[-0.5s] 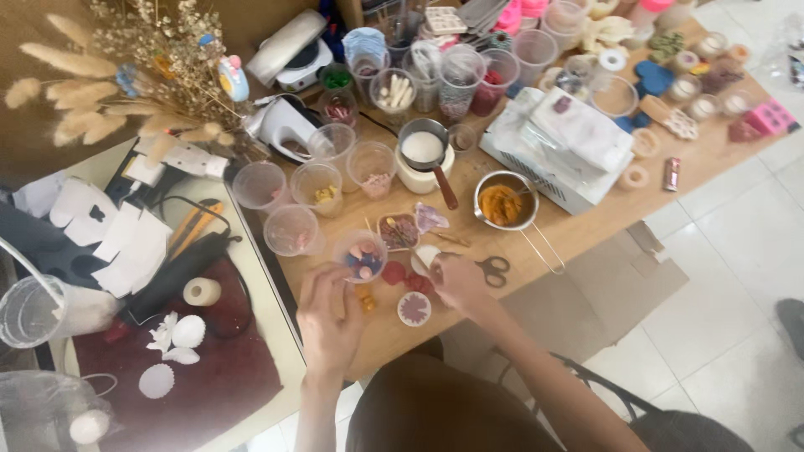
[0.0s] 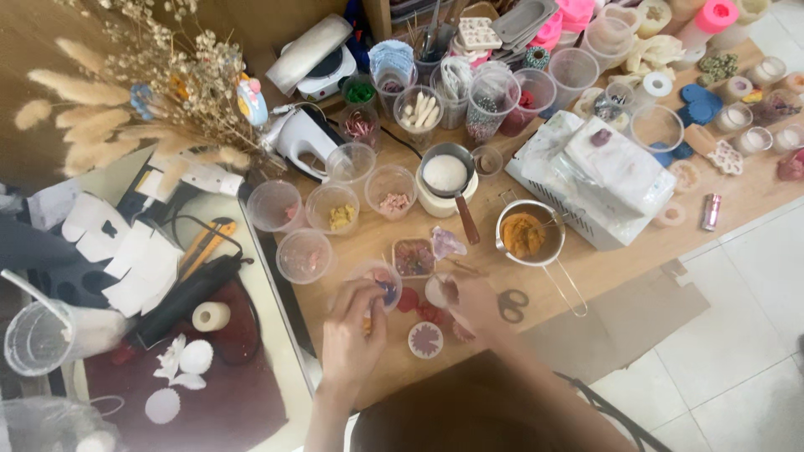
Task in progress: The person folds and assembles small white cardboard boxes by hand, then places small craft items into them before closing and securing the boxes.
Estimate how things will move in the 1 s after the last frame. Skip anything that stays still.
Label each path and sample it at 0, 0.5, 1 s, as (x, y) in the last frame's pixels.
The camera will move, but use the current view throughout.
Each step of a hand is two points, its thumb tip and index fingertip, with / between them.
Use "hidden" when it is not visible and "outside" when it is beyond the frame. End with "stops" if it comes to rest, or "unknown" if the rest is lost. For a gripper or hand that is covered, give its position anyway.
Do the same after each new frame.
small metal spoon: (464, 266) (484, 162) (455, 158)
left hand: (378, 302)/(380, 294) (482, 234)/(463, 227) (466, 216)/(461, 212)
right hand: (442, 289)/(441, 284) (513, 154)/(511, 147) (466, 145)/(465, 142)

